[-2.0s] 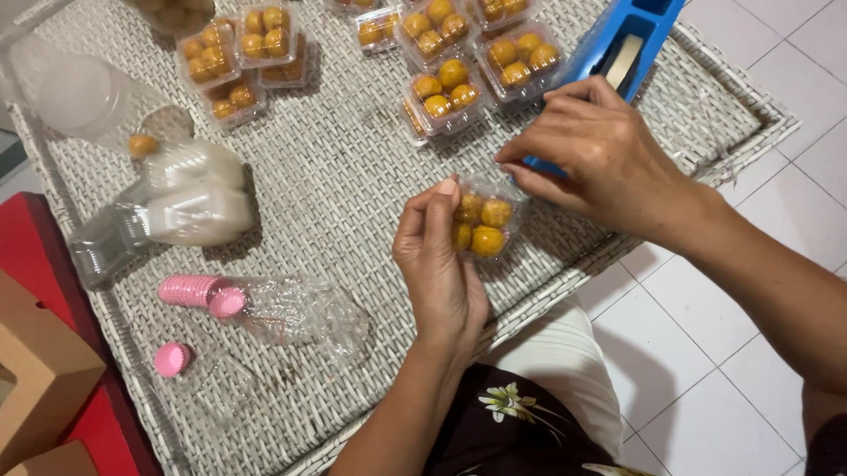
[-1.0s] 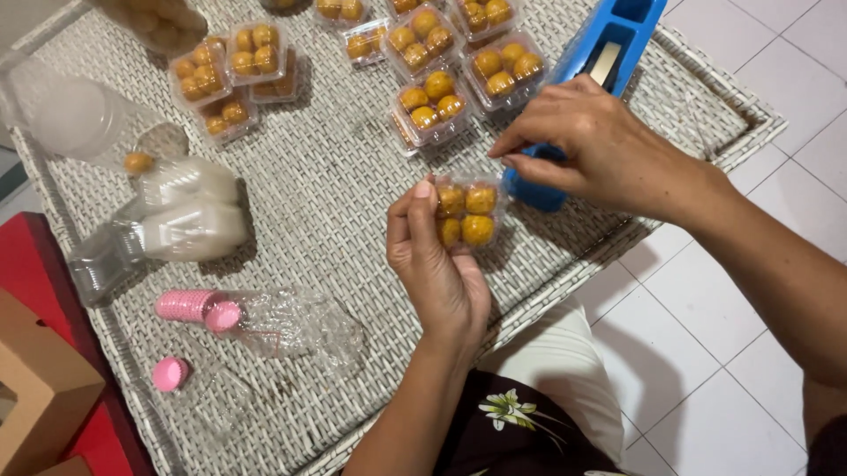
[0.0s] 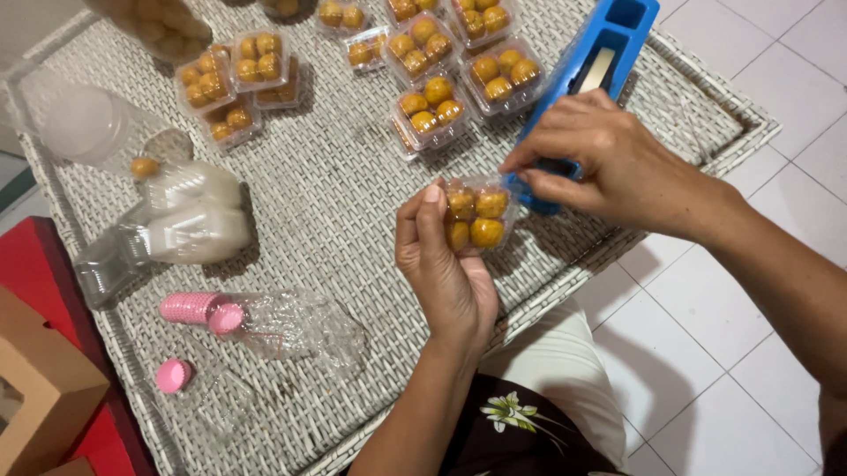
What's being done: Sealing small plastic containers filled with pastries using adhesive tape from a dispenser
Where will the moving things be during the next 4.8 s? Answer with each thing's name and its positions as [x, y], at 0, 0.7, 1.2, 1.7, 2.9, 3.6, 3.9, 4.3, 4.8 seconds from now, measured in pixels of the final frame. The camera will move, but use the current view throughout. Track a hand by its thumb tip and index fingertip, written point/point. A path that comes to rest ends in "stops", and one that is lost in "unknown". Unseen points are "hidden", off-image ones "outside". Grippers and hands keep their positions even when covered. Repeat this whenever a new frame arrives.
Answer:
clear plastic container with four pastries: [475, 217] [478, 217] [488, 223] [502, 238] [487, 252] [489, 259] [486, 246] [485, 237] [484, 233]
left hand: [429, 198]/[433, 198] [433, 195]/[431, 201] [439, 205]/[445, 197] [510, 250]/[459, 178] [497, 247]/[483, 206] [499, 255]/[480, 198] [493, 243]/[470, 197] [489, 234]/[470, 195] [486, 229]/[466, 193]
right hand: [520, 183]/[509, 174] [533, 190]/[512, 184] [517, 194]/[516, 190] [520, 207]/[510, 200] [521, 198]/[510, 185] [510, 185]/[509, 174] [515, 195]/[510, 188] stops

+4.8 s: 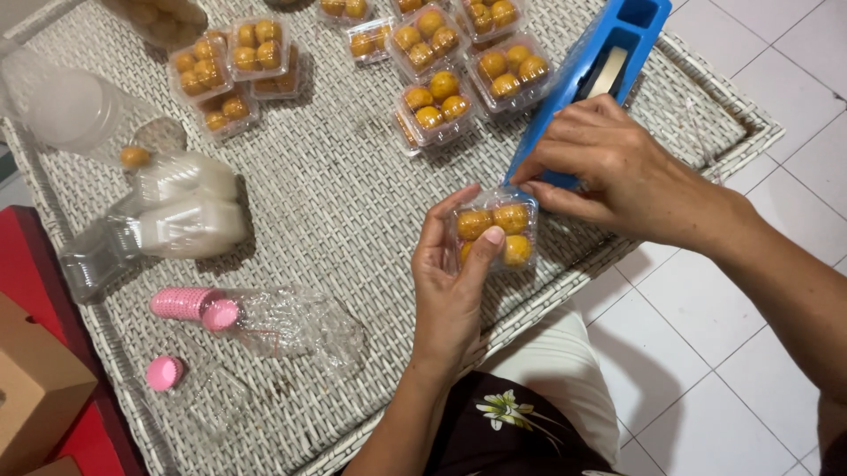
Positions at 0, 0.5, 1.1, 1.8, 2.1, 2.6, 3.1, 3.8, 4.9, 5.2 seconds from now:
left hand: [497, 229]/[476, 191] [500, 236]/[480, 188] [493, 232]/[475, 195] [490, 229]/[471, 195] [489, 229]/[468, 193] [490, 229]/[468, 193] [491, 229]/[473, 198] [482, 221]/[464, 195] [455, 192]/[460, 206] [456, 196]/[461, 204]
right hand: [524, 197]/[518, 184] [516, 180]/[521, 173] [517, 188]/[522, 180] [517, 191]/[519, 177] [510, 184]/[514, 173] [508, 190]/[513, 176] [520, 193]/[517, 181] [521, 180]/[484, 185] [505, 182]/[492, 164] [511, 183]/[510, 170]

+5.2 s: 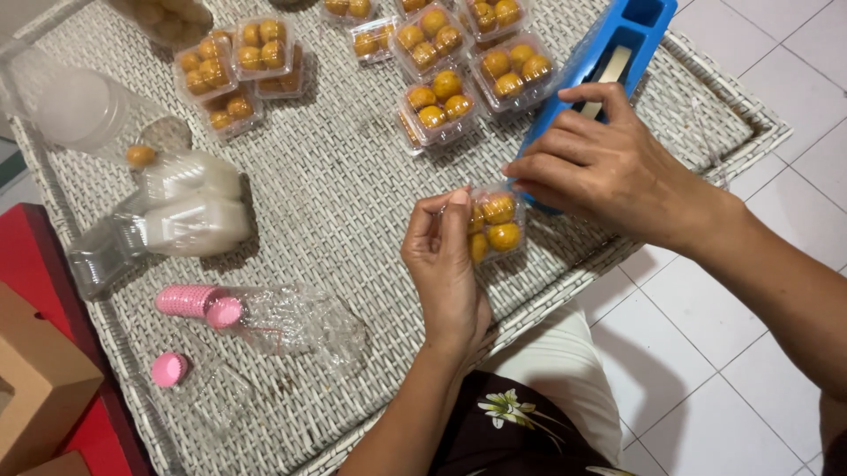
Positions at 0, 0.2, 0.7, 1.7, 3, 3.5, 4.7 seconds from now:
clear plastic container with four pastries: [486, 225] [489, 227] [490, 227] [489, 244] [500, 236] [505, 235] [497, 238]
left hand: [458, 197]/[463, 205] [461, 196]/[464, 209] [458, 201]/[463, 212] [446, 226]/[456, 231] [484, 220]/[476, 198] [514, 235]/[504, 198] [513, 233]/[501, 209]
right hand: [512, 184]/[512, 172] [517, 195]/[521, 177] [533, 182]/[532, 162] [520, 185]/[524, 175] [529, 214]/[518, 197] [530, 208]/[517, 193] [518, 209]/[521, 195]

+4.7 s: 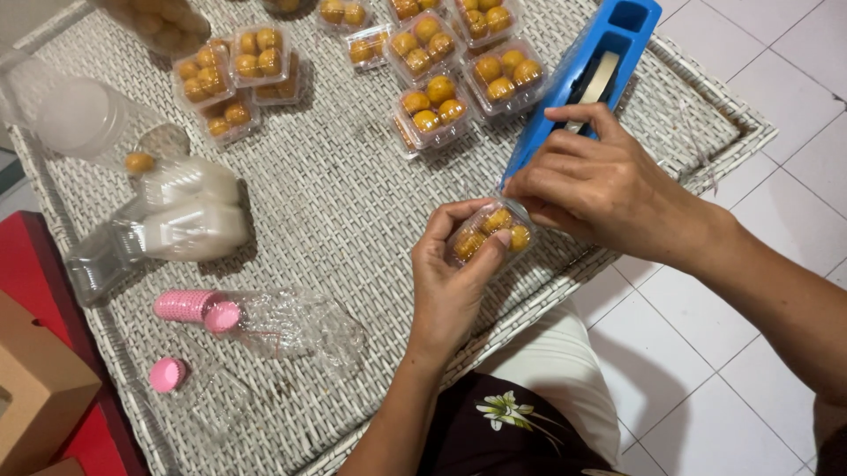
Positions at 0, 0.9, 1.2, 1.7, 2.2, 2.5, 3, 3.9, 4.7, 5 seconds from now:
clear plastic container with four pastries: [490, 237] [492, 237] [495, 234] [495, 224] [488, 217] [487, 215] [487, 219] [490, 223] stops
left hand: [506, 232]/[494, 209] [509, 233]/[492, 212] [503, 211]/[496, 210] [505, 206]/[495, 205] [489, 196]/[487, 195] [489, 193]/[487, 194] [491, 198]/[487, 197] [498, 204]/[496, 202] stops
right hand: [510, 209]/[513, 194] [513, 220]/[500, 205] [516, 220]/[498, 201] [518, 206]/[508, 196] [505, 191]/[515, 180] [501, 192]/[508, 178] [506, 189]/[505, 175] [519, 202]/[512, 192] [519, 195]/[506, 186] [516, 190]/[507, 182]

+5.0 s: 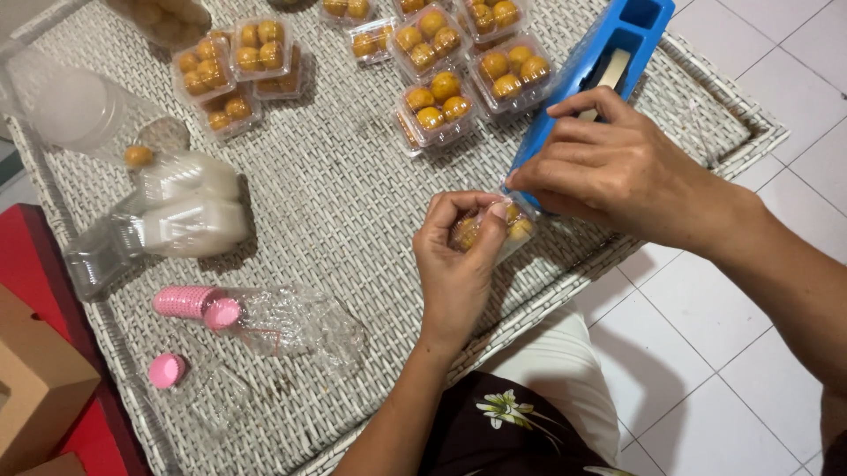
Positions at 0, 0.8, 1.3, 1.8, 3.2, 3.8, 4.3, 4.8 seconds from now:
clear plastic container with four pastries: [494, 227] [495, 234] [496, 236] [502, 244] [510, 240] [506, 231] stops
left hand: [499, 206]/[497, 206] [499, 207]/[487, 206] [500, 210]/[487, 211] [498, 212]/[491, 212] [499, 201]/[494, 207] [493, 200]/[490, 208] [487, 202]/[485, 208] [481, 204]/[479, 210]
right hand: [521, 192]/[513, 183] [519, 197]/[511, 190] [519, 200]/[510, 195] [518, 214]/[509, 204] [524, 195]/[509, 192] [516, 192]/[509, 179] [521, 182]/[512, 182] [526, 185]/[524, 166]

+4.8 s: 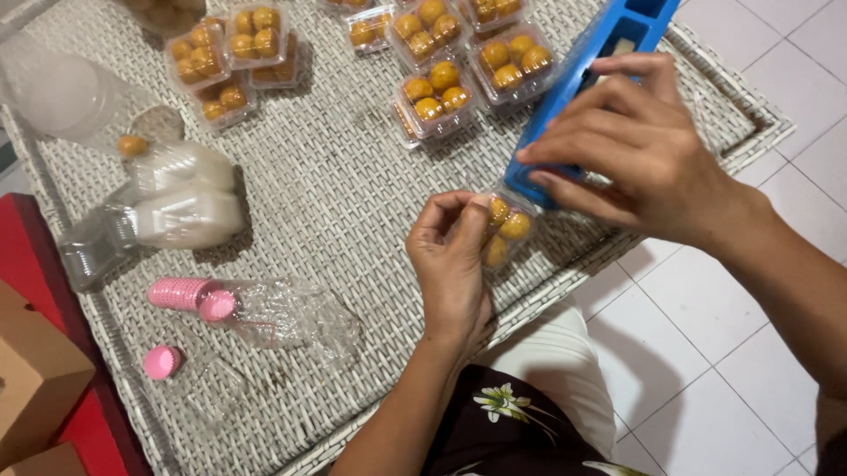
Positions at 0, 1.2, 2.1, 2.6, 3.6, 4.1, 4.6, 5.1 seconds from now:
clear plastic container with four pastries: [499, 229] [491, 230] [511, 216] [510, 214] [503, 215] [510, 225] [515, 231] [521, 231]
left hand: [480, 199]/[477, 205] [493, 200]/[484, 206] [483, 194]/[496, 181] [480, 192]/[492, 176] [474, 194]/[481, 177] [483, 203]/[491, 184] [489, 206]/[498, 185] [497, 206]/[501, 182]
right hand: [525, 181]/[523, 161] [481, 201]/[518, 189] [539, 189]/[524, 152] [546, 182]/[519, 150] [534, 166]/[522, 149] [528, 153]/[554, 158] [527, 148]/[566, 162] [540, 155]/[567, 152]

